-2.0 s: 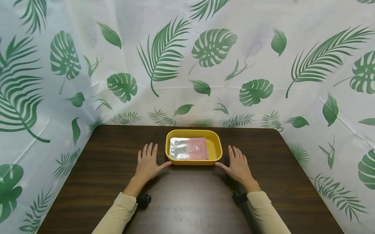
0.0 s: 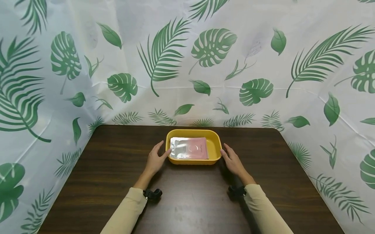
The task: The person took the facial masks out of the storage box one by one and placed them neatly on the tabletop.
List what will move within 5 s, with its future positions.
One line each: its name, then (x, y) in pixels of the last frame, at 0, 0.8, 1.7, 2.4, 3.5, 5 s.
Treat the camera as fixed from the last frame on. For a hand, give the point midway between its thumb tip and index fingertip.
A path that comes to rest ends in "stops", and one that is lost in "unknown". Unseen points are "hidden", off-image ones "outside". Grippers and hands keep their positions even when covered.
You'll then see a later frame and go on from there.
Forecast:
yellow plastic storage box: (194, 147) (193, 146) (193, 147) (188, 146) (166, 147) (156, 147)
pink and silver facial mask packet: (189, 148) (189, 148) (189, 148) (183, 148) (163, 148) (152, 148)
left hand: (174, 145) (174, 145) (173, 145) (167, 145) (145, 145) (135, 145)
right hand: (229, 146) (227, 146) (226, 148) (220, 147) (199, 146) (189, 147)

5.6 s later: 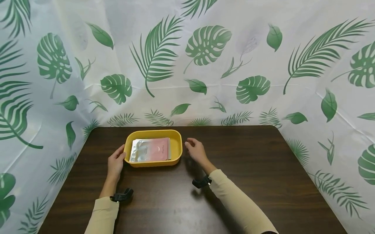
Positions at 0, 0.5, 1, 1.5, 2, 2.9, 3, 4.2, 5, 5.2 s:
pink and silver facial mask packet: (149, 150) (149, 150) (149, 150) (149, 150) (149, 150) (149, 149) (148, 149) (150, 146) (165, 135) (170, 133)
right hand: (192, 140) (186, 132) (175, 138) (172, 144) (171, 147) (171, 146) (170, 147) (170, 142) (187, 132) (192, 130)

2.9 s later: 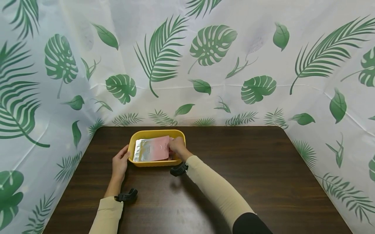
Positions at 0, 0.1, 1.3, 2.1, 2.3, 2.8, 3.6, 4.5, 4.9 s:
pink and silver facial mask packet: (152, 149) (152, 149) (154, 146) (169, 135) (174, 133) (189, 129) (206, 132) (205, 139) (204, 140)
right hand: (175, 146) (174, 147) (174, 142) (191, 132) (196, 130) (212, 128) (228, 133) (226, 137) (225, 139)

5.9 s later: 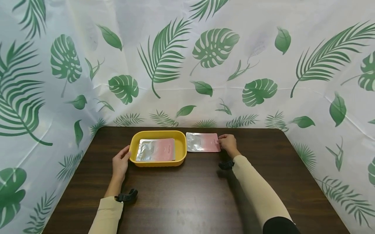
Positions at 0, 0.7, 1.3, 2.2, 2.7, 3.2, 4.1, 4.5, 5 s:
right hand: (224, 139) (209, 131) (191, 128) (178, 142) (178, 149) (176, 149) (174, 147) (174, 144) (176, 142)

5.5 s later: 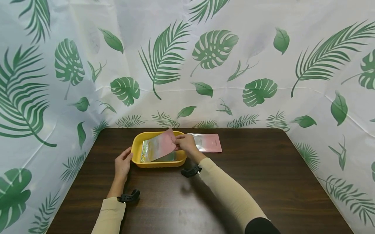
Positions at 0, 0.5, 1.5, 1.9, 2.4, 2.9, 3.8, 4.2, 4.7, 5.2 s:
pink and silver facial mask packet: (161, 146) (165, 143) (179, 136) (189, 132) (204, 127) (218, 126) (238, 133) (238, 137) (239, 140) (238, 141)
right hand: (180, 140) (185, 137) (201, 131) (213, 128) (227, 125) (241, 125) (259, 132) (260, 135) (259, 138) (262, 140)

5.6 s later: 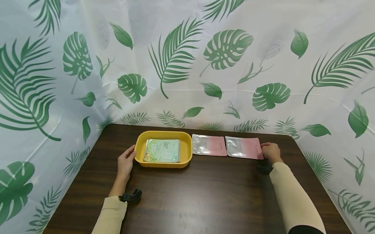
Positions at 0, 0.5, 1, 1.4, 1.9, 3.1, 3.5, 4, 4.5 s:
right hand: (269, 149) (268, 145) (258, 137) (247, 131) (232, 125) (196, 132) (189, 138) (185, 146) (184, 149)

